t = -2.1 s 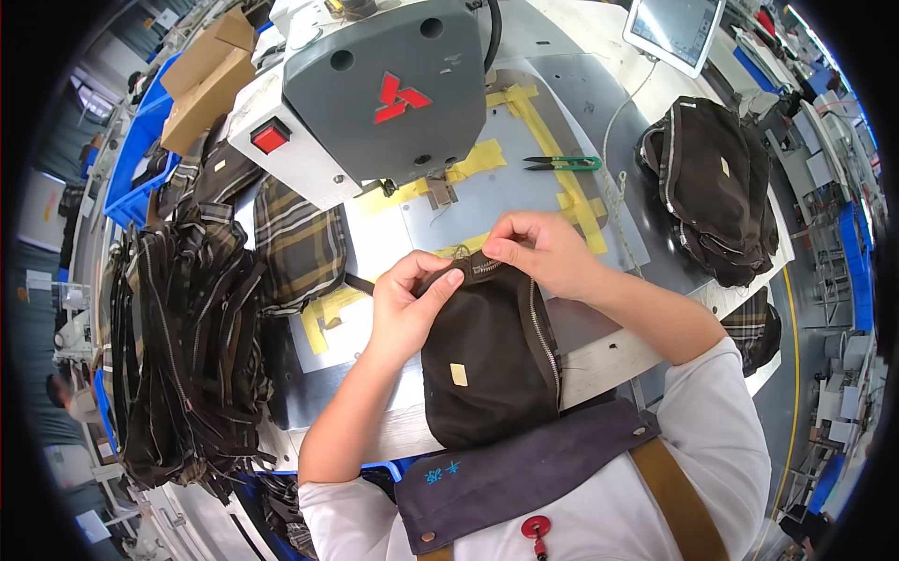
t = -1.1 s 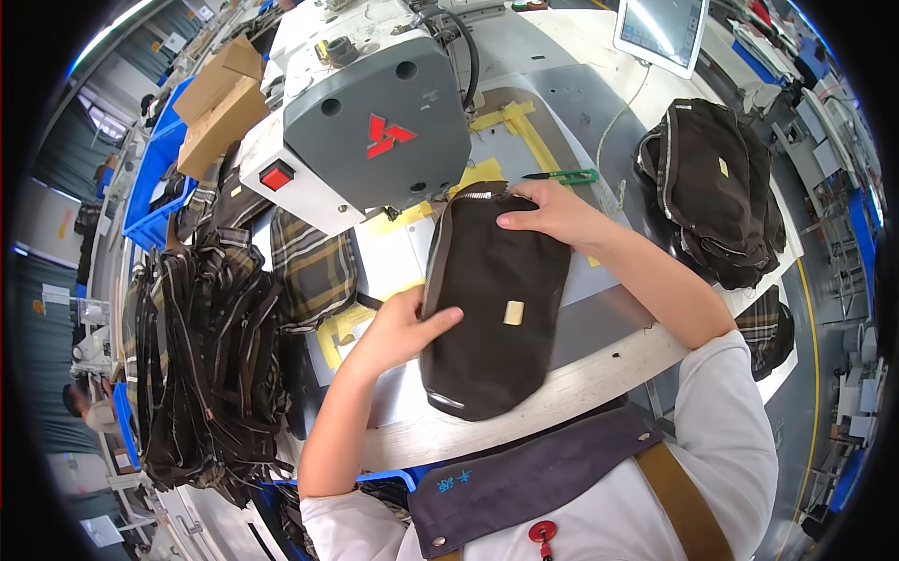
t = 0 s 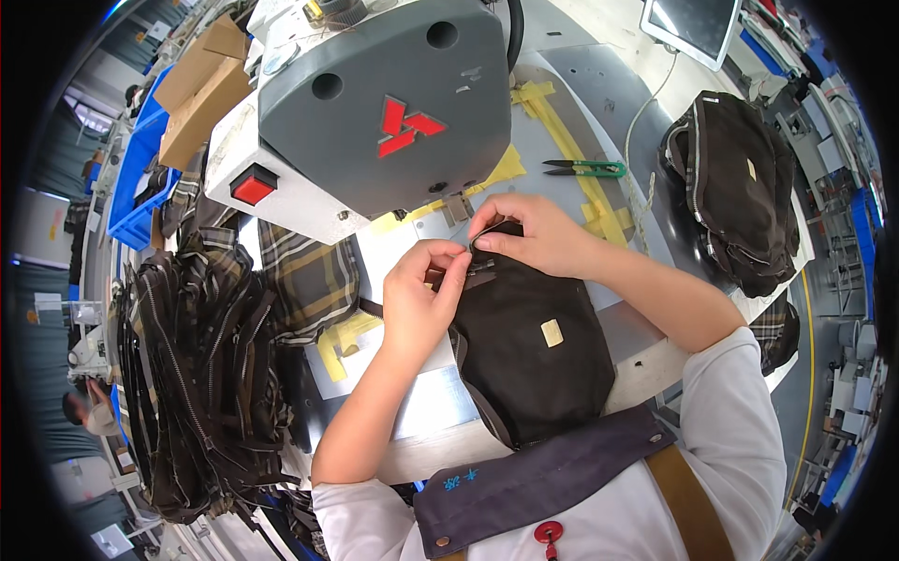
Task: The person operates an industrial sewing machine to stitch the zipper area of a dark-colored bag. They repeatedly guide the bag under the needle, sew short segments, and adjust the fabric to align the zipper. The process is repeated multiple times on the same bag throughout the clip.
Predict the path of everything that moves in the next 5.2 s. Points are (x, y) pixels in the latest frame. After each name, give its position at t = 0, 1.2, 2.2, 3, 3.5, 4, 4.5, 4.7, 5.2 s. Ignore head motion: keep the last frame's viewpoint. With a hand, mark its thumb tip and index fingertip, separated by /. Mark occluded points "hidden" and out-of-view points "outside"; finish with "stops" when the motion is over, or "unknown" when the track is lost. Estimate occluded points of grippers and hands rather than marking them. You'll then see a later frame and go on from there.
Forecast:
left hand: (463, 261)/(458, 254) (462, 264)/(460, 264) (469, 270)/(463, 259) (473, 275)/(478, 265) (479, 279)/(477, 275) (469, 272)/(459, 264) (471, 274)/(463, 275) (472, 274)/(464, 267) (478, 268)/(463, 271)
right hand: (481, 243)/(475, 236) (482, 258)/(478, 249) (494, 256)/(491, 248) (496, 252)/(478, 238) (479, 251)/(484, 246) (492, 278)/(490, 266) (494, 276)/(490, 265) (490, 283)/(488, 273) (485, 262)/(487, 244)

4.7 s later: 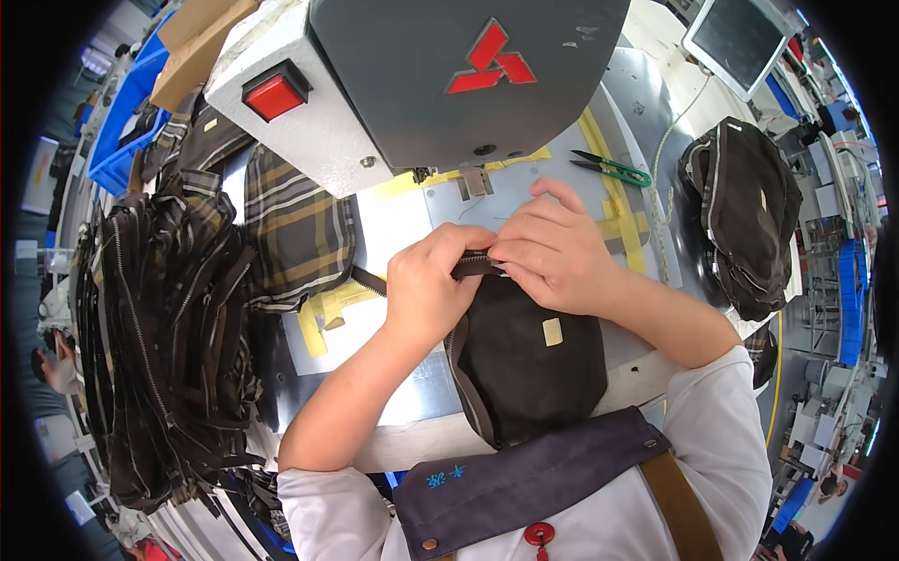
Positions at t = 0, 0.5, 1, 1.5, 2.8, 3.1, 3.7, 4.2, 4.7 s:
dark zippered bag with plaid side: (525, 348) (523, 340) (521, 343) (524, 344) (522, 337) (520, 337) (523, 332) (514, 305) (519, 296)
left hand: (480, 255)/(474, 246) (486, 249)/(468, 250) (487, 248)/(471, 246) (478, 255)/(467, 246) (478, 255)/(468, 245) (482, 251)/(466, 235) (477, 236)/(464, 233) (458, 194)/(447, 192) (455, 192)/(465, 183)
right hand: (502, 267)/(503, 256) (495, 243)/(498, 225) (495, 248)/(503, 232) (499, 256)/(494, 240) (488, 241)/(495, 228) (485, 237)/(492, 227) (488, 219)/(493, 213) (494, 187)/(498, 181) (488, 178)/(490, 167)

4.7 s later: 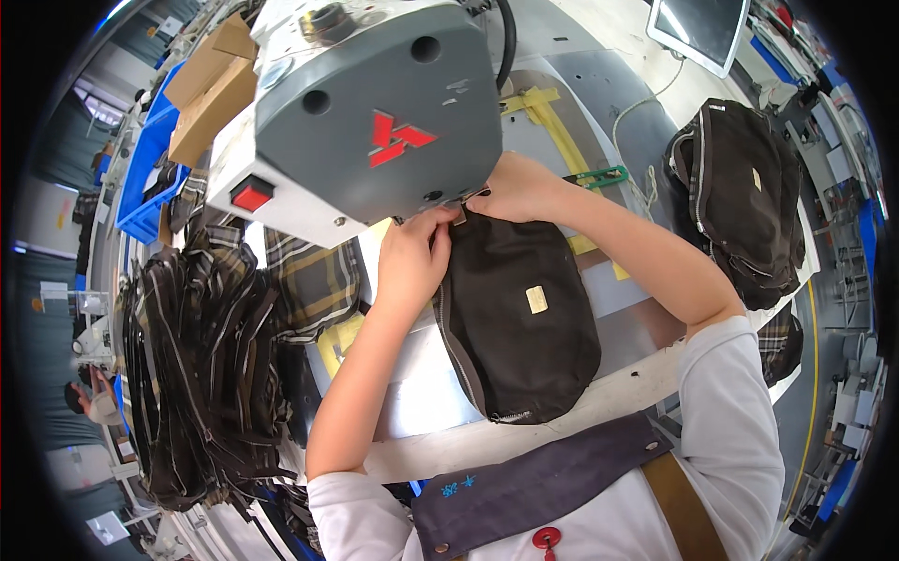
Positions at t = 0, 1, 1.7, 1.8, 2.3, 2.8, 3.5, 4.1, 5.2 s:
left hand: (444, 224)/(452, 215) (450, 247)/(460, 224) (472, 251)/(470, 222) (472, 252)/(470, 221) (463, 264)/(462, 224) (461, 262)/(459, 228) (458, 261)/(455, 226) (454, 254)/(450, 220) unknown
right hand: (475, 206)/(478, 194) (473, 202)/(477, 191) (485, 205)/(483, 195) (486, 208)/(480, 201) (497, 229)/(487, 213) (497, 231)/(489, 218) (495, 223)/(489, 213) (495, 216)/(483, 201) (499, 229)/(485, 209)

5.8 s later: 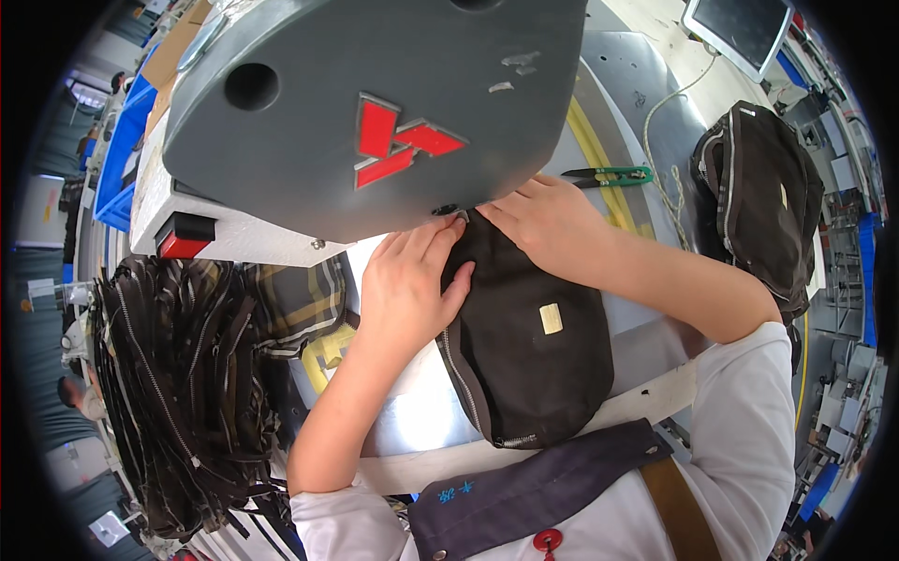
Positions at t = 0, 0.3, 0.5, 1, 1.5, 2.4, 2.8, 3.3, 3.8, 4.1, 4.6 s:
dark zippered bag with plaid side: (527, 330) (525, 318) (527, 320) (526, 320) (519, 395) (517, 389) (519, 390) (539, 388) (542, 395) (599, 342) (763, 202)
green thread snips: (610, 177) (610, 177) (610, 177) (610, 177) (610, 177) (501, 261) (501, 252) (685, 191) stops
left hand: (462, 265)/(460, 226) (456, 252)/(450, 217) (459, 253)/(455, 217) (465, 256)/(462, 218) (479, 337)/(480, 313) (481, 341)/(486, 326) (484, 339)/(490, 327) (483, 326)/(485, 324) (476, 342)/(477, 346) (486, 343)/(467, 328) (485, 314)/(491, 306)

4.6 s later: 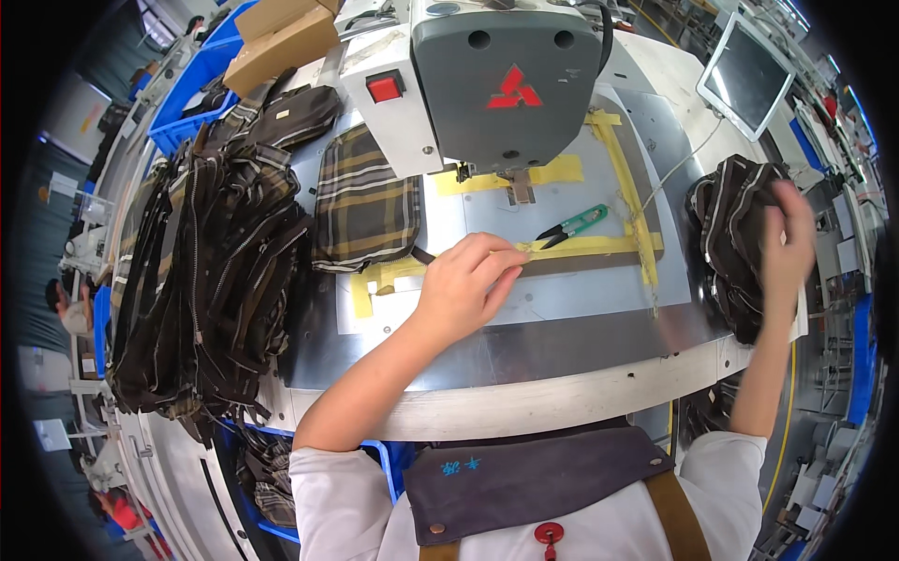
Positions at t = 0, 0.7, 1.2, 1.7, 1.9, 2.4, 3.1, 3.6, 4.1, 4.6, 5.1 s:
dark zippered bag with plaid side: (367, 201) (374, 244) (535, 318) (540, 325) (534, 325) (517, 309) (489, 328) (493, 330) (493, 328) (494, 330) (501, 329)
left hand: (514, 271)/(522, 259) (339, 296)/(347, 267) (473, 208)/(474, 181) (492, 234)/(483, 227) (489, 239)/(480, 242) (480, 229)/(473, 214) (489, 243)/(493, 235) (494, 255)/(499, 245) (504, 251)/(503, 246) (494, 252)/(498, 241) (489, 248)/(489, 237)
right hand: (771, 215)/(775, 192) (645, 238)/(639, 205) (544, 263)/(535, 211) (509, 245)/(523, 255) (515, 246)/(525, 258) (528, 235)/(518, 230) (516, 232)/(520, 233) (523, 257)/(518, 249) (516, 242)/(518, 238) (513, 241)/(516, 237) (522, 250)/(513, 240)

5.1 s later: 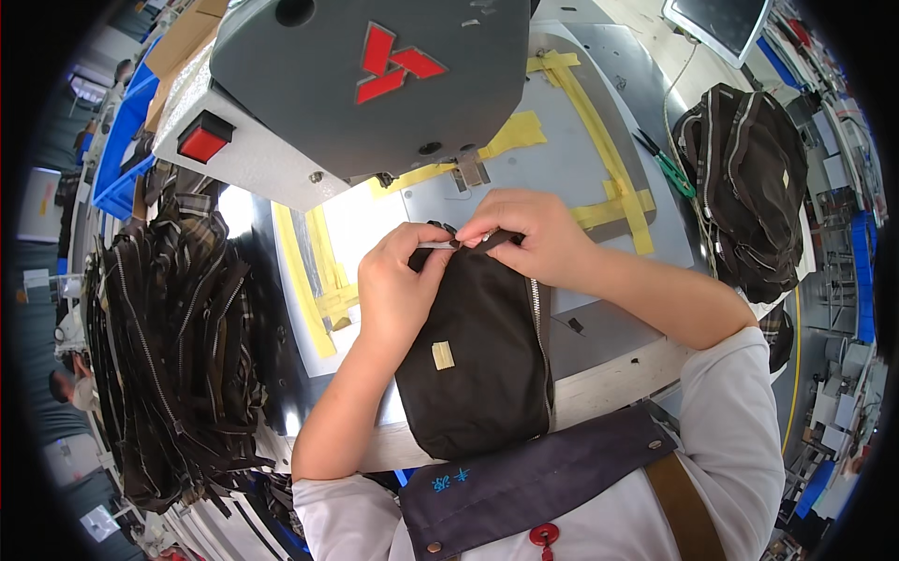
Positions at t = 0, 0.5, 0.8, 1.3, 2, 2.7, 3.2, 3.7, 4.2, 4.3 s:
left hand: (443, 249)/(440, 237) (440, 255)/(449, 238) (464, 255)/(461, 242) (457, 249)/(451, 238) (457, 246)/(450, 235) (448, 245)/(437, 242) (459, 247)/(451, 242) (458, 248)/(446, 241) (453, 242)/(446, 239) (451, 239)/(443, 237)
right hand: (482, 246)/(468, 237) (488, 247)/(475, 240) (467, 230)/(479, 234) (475, 234)/(481, 232) (483, 239)/(480, 231) (474, 238)/(476, 233) stops

